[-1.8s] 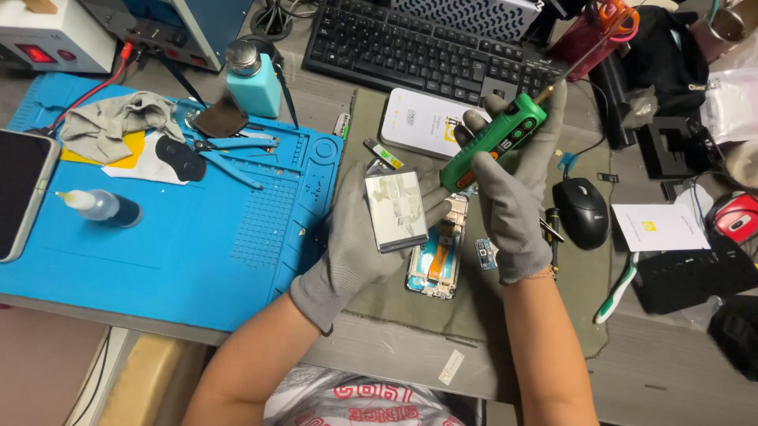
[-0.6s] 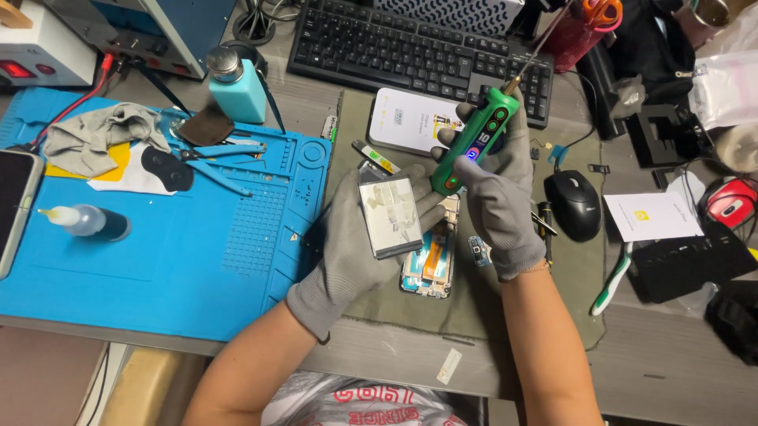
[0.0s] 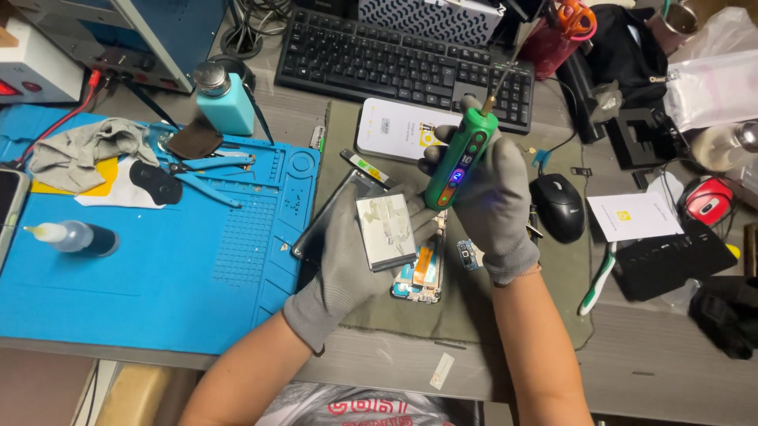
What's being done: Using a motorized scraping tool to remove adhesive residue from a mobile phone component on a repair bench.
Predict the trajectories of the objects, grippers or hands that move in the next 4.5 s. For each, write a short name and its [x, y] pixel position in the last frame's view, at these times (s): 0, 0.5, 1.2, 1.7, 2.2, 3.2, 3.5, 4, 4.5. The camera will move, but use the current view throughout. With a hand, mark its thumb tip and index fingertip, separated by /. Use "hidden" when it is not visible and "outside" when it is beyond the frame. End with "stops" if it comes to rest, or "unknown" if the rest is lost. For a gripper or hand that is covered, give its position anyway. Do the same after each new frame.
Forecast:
green motorized glue remover tool: [462, 159] [467, 159] [464, 162] [459, 157] [459, 161] [469, 174] [473, 175] [469, 174] [459, 169]
silver phone battery: [386, 231] [391, 232] [394, 236] [387, 230] [388, 231] [397, 242] [400, 243] [397, 242] [391, 236]
left hand: [365, 178]/[413, 189] [356, 182]/[417, 182] [363, 186]/[421, 189] [354, 181]/[414, 178] [354, 182]/[414, 181] [368, 189]/[427, 195] [370, 189]/[430, 196] [369, 190]/[427, 194] [360, 191]/[413, 196]
right hand: [507, 141]/[465, 103] [508, 132]/[463, 103] [498, 135]/[460, 108] [461, 171]/[460, 119] [462, 172]/[454, 115] [498, 133]/[459, 124] [499, 134]/[461, 127] [475, 141]/[463, 120] [451, 186]/[478, 101]

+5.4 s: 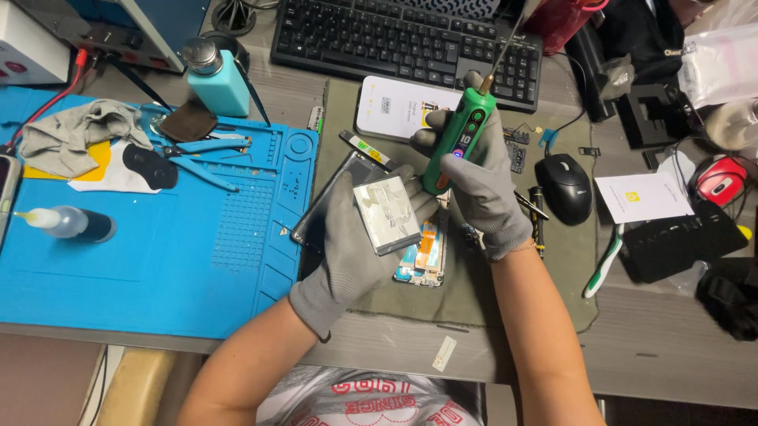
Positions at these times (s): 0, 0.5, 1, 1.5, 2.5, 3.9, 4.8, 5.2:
green motorized glue remover tool: [459, 141] [452, 141] [448, 142] [455, 145] [467, 190] [465, 192] [463, 190] [463, 207]
silver phone battery: [386, 214] [383, 213] [384, 212] [391, 218] [352, 179] [365, 186] [356, 180] [363, 189]
left hand: [347, 166]/[411, 161] [339, 167]/[396, 158] [346, 165]/[391, 166] [361, 162]/[410, 162] [310, 127]/[377, 132] [341, 127]/[396, 147] [318, 130]/[388, 140] [360, 157]/[371, 139]
right hand: [434, 158]/[468, 87] [428, 160]/[457, 90] [420, 170]/[457, 89] [472, 124]/[455, 96] [448, 206]/[443, 156] [451, 200]/[446, 156] [455, 181]/[433, 148] [449, 222]/[429, 172]

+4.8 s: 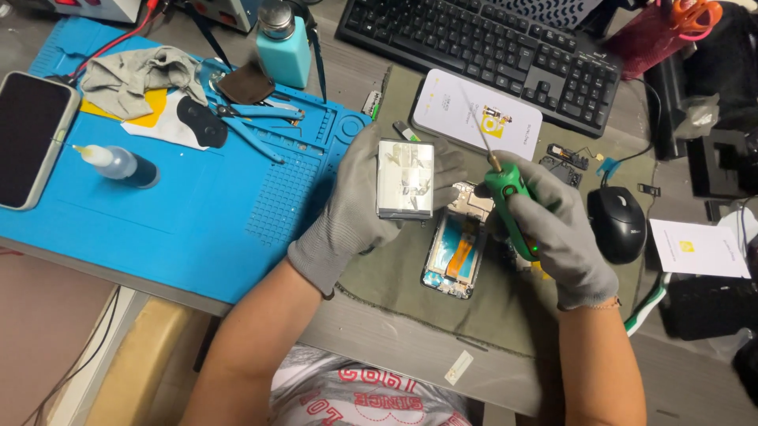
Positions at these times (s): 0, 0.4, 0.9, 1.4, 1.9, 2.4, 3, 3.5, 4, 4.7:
green motorized glue remover tool: [516, 211] [515, 230] stops
silver phone battery: [405, 179] [412, 190] stops
left hand: [377, 120]/[447, 143] [416, 156]/[431, 140] [428, 230]/[434, 145] [444, 211]/[440, 143] [421, 165]/[440, 138] [441, 190]/[437, 135] [444, 192]/[444, 139] [453, 225]/[439, 146] [414, 150]/[442, 135] [449, 225]/[439, 147]
right hand: [512, 201]/[491, 160] [496, 242]/[486, 185] [498, 245]/[489, 188] [502, 245]/[491, 188] [501, 247]/[493, 185] [509, 245]/[495, 184] [508, 246]/[496, 184] [509, 246]/[498, 185] [506, 246]/[490, 196] [508, 243]/[499, 193]

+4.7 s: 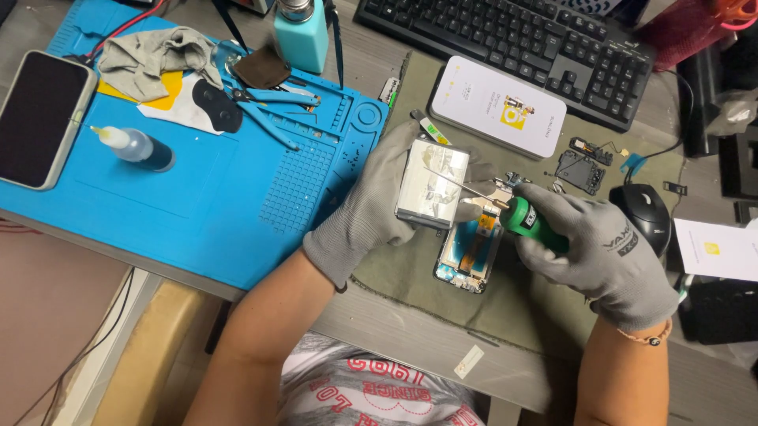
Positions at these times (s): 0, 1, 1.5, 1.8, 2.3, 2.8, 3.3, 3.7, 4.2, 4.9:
left hand: [468, 218]/[461, 136] [462, 174]/[464, 122] [460, 168]/[464, 121] [440, 129]/[469, 126] [439, 133]/[471, 139] [435, 127]/[478, 160] [467, 200]/[465, 147] [440, 134]/[480, 167] [435, 131]/[479, 147] [437, 136]/[464, 131]
right hand: [526, 238]/[520, 186] [525, 237]/[521, 192] [523, 237]/[522, 189] [525, 234]/[529, 197] [528, 231]/[531, 198] [531, 229]/[533, 198] [532, 226]/[536, 188] [532, 224]/[536, 192] [529, 226]/[534, 199] [525, 236]/[535, 198]

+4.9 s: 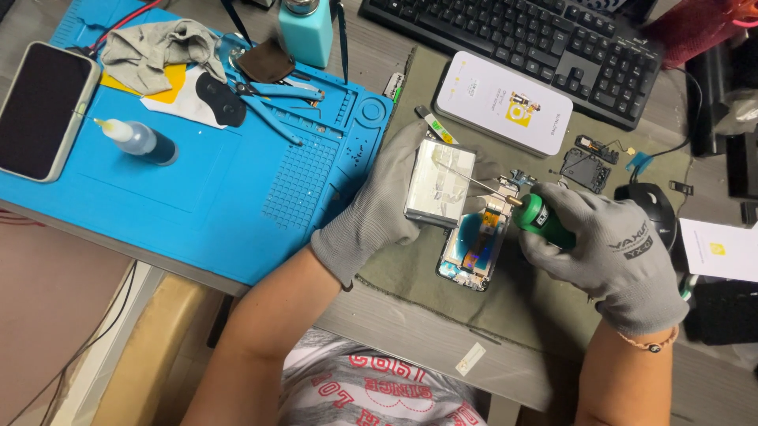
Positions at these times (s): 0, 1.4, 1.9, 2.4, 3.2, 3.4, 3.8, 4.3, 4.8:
left hand: [442, 129]/[469, 125] [425, 114]/[468, 122] [433, 119]/[465, 119] [428, 112]/[482, 143] [427, 117]/[463, 114] [423, 109]/[471, 137] [428, 119]/[465, 124] [423, 118]/[476, 136] [424, 116]/[471, 126]
right hand: [529, 231]/[539, 194] [539, 194]/[505, 160] [531, 242]/[516, 184] [530, 241]/[516, 185] [556, 213]/[532, 138] [567, 197]/[528, 142] [551, 193]/[518, 145] [567, 206]/[512, 151] [562, 189]/[511, 154]

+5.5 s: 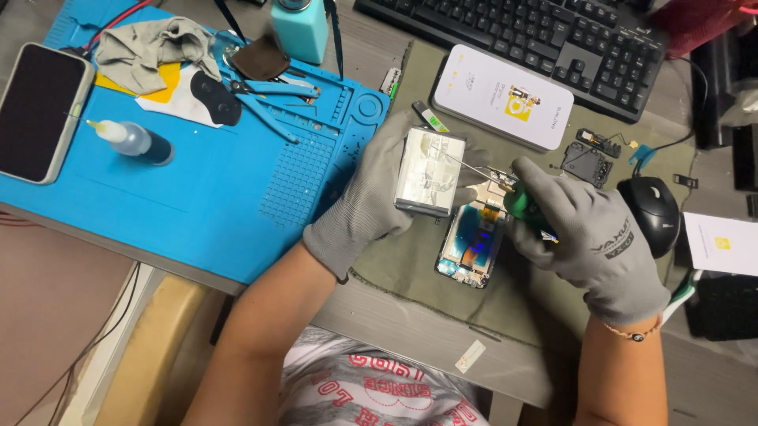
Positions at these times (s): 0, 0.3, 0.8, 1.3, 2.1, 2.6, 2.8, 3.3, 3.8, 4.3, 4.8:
green motorized glue remover tool: [531, 212] [526, 213] [527, 214] [527, 214] [530, 214] [537, 217] [534, 219] [536, 218] [540, 226] [543, 227] [547, 230]
silver phone battery: [430, 172] [432, 171] [431, 170] [433, 174] [435, 177] [434, 175] [433, 177] [435, 183] stops
left hand: [423, 110]/[464, 120] [444, 134]/[458, 115] [423, 107]/[468, 111] [429, 105]/[470, 123] [450, 139]/[459, 119] [468, 184]/[462, 123] [426, 109]/[470, 130] [411, 222]/[440, 120] [448, 145]/[467, 133] [442, 221]/[467, 128] [455, 186]/[468, 133]
right hand: [520, 220]/[524, 163] [520, 224]/[517, 168] [517, 222]/[517, 168] [521, 223]/[518, 168] [524, 221]/[523, 167] [518, 222]/[525, 170] [516, 224]/[521, 173] [520, 226]/[523, 171] [518, 232]/[525, 177] [524, 233]/[528, 178] [532, 244]/[531, 179]

